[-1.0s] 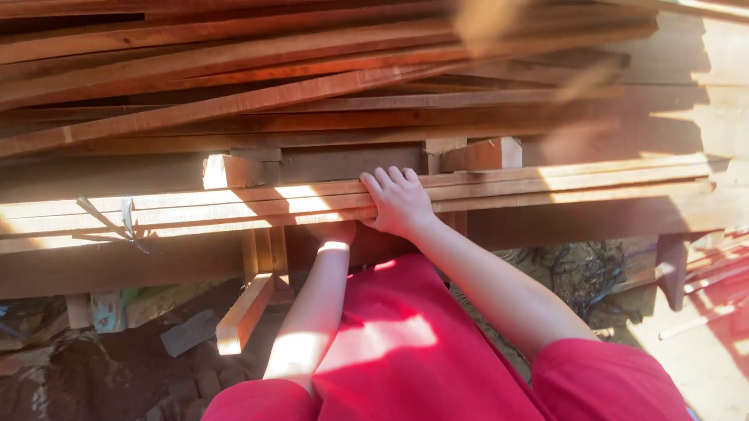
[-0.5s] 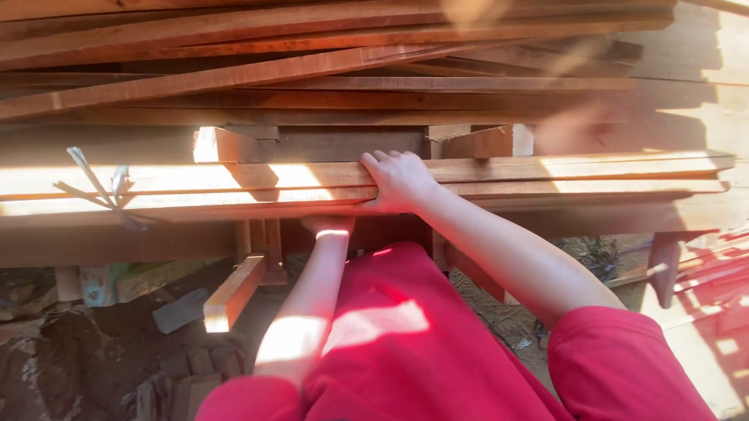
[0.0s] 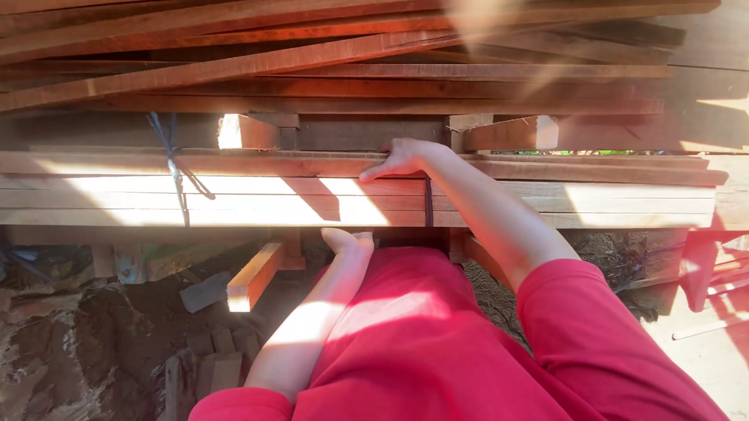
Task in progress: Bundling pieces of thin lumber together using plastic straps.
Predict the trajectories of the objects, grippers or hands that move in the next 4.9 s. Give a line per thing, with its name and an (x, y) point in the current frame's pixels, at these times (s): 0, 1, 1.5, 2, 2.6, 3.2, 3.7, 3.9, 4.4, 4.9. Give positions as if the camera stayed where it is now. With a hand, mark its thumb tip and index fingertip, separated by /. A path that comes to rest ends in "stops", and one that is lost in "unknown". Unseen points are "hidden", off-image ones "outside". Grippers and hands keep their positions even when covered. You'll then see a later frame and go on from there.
left hand: (313, 222)/(336, 214) (299, 209)/(332, 207) (335, 204)/(350, 211) (336, 205)/(352, 217) (305, 217)/(307, 217) (299, 220)/(305, 221) (293, 219)/(296, 218) (320, 214)/(311, 218) (267, 220)/(289, 218) (239, 211)/(269, 225)
right hand: (362, 181)/(386, 163) (356, 187)/(385, 167) (358, 201)/(379, 156) (365, 196)/(382, 146) (400, 199)/(417, 169) (421, 226)/(397, 166) (389, 183)/(406, 163) (385, 175)/(406, 160) (387, 185)/(404, 166) (410, 183)/(426, 161)

